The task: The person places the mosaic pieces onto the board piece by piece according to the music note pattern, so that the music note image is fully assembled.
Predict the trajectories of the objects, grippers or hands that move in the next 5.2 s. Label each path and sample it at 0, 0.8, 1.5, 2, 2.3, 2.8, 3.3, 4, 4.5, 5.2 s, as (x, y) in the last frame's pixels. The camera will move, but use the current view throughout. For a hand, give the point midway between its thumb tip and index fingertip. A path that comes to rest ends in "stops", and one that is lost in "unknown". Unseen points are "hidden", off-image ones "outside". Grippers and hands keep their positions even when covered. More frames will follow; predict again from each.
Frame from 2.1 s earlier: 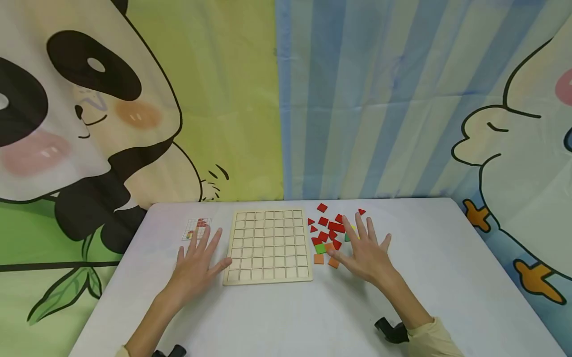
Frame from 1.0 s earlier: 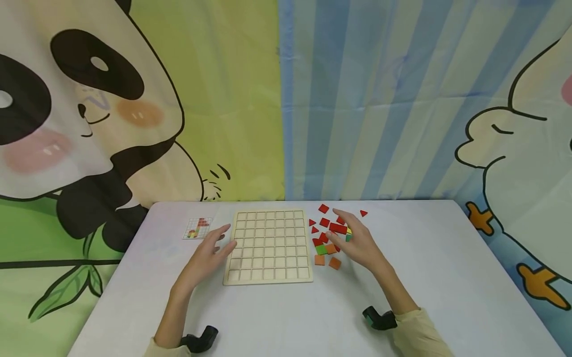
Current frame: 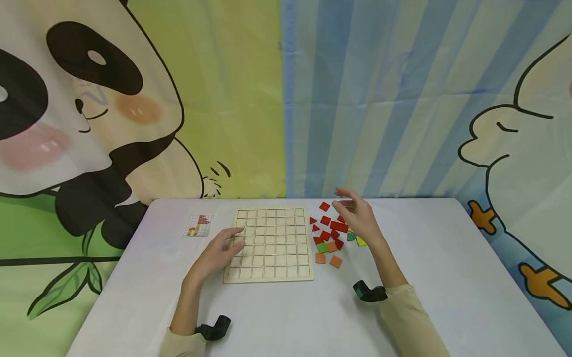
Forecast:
red square tile: (324, 206) (324, 206) (324, 206) (324, 205) (323, 206) (324, 205) (323, 205) (324, 205) (279, 210) (271, 212)
left hand: (240, 236) (239, 246) (235, 251) (235, 250) (235, 251) (235, 250) (238, 251) stops
right hand: (333, 196) (339, 194) (324, 209) (322, 212) (323, 211) (322, 211) (323, 211) (322, 208) (277, 212) (265, 214)

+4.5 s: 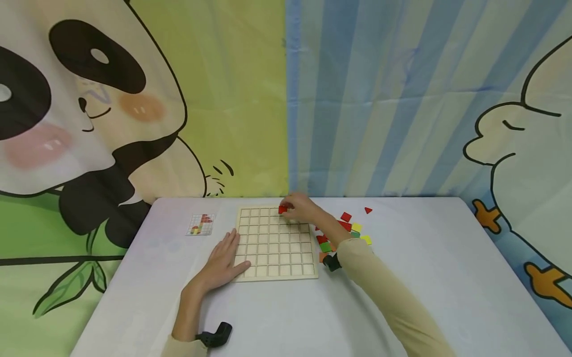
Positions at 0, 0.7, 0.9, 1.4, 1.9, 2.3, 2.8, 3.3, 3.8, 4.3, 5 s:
right hand: (280, 211) (268, 213) (269, 212) (268, 212) (302, 217) (347, 232) (351, 235) (339, 229) (334, 228) stops

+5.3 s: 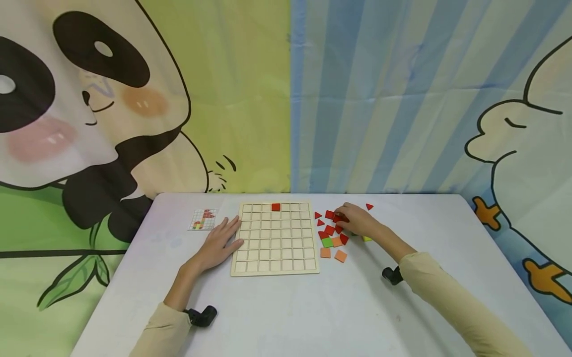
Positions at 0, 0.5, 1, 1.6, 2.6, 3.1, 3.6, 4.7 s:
red square tile: (338, 218) (340, 214) (323, 210) (276, 216) stops
red square tile: (330, 214) (330, 214) (330, 214) (330, 214) (330, 214) (329, 213) (328, 213) (278, 225)
right hand: (333, 221) (335, 220) (319, 215) (272, 220) (329, 219) (326, 220) (326, 220) (274, 229)

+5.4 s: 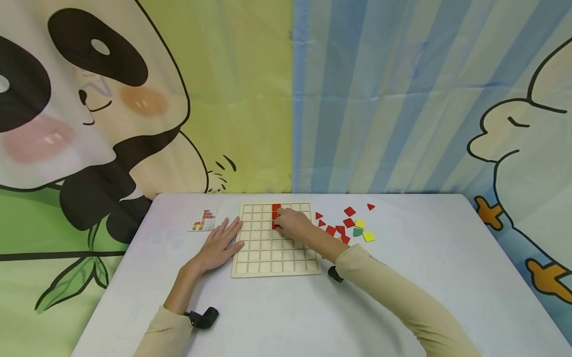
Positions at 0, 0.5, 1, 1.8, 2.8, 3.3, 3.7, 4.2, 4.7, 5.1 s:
red triangle tile: (321, 223) (321, 223) (321, 223) (321, 223) (321, 222) (319, 222) (291, 207) (285, 207) stops
right hand: (274, 230) (294, 230) (349, 224) (349, 231) (316, 230) (315, 228) (286, 212) (280, 209) (280, 209) (287, 248)

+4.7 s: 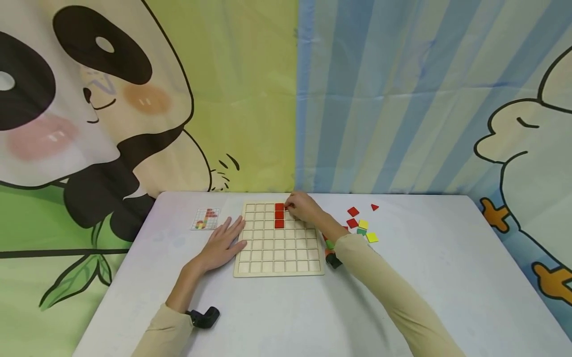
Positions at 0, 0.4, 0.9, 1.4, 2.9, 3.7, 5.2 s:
red square tile: (353, 211) (353, 211) (353, 211) (353, 211) (292, 217) stops
right hand: (283, 208) (291, 248) (330, 291) (335, 280) (291, 221) (286, 220) (290, 235)

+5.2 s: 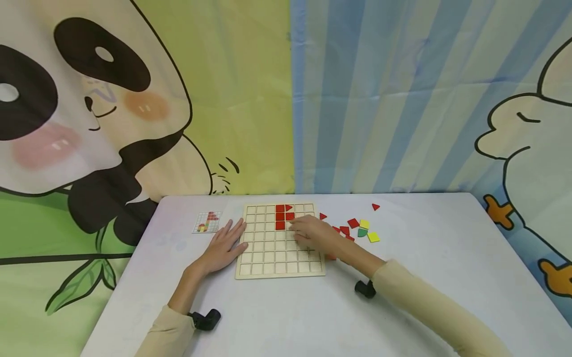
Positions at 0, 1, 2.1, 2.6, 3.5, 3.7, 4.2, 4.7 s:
red triangle tile: (323, 216) (323, 216) (321, 215) (307, 211) (298, 215) stops
right hand: (290, 236) (339, 252) (318, 219) (301, 216) (294, 218) (299, 224) (338, 274) (350, 267)

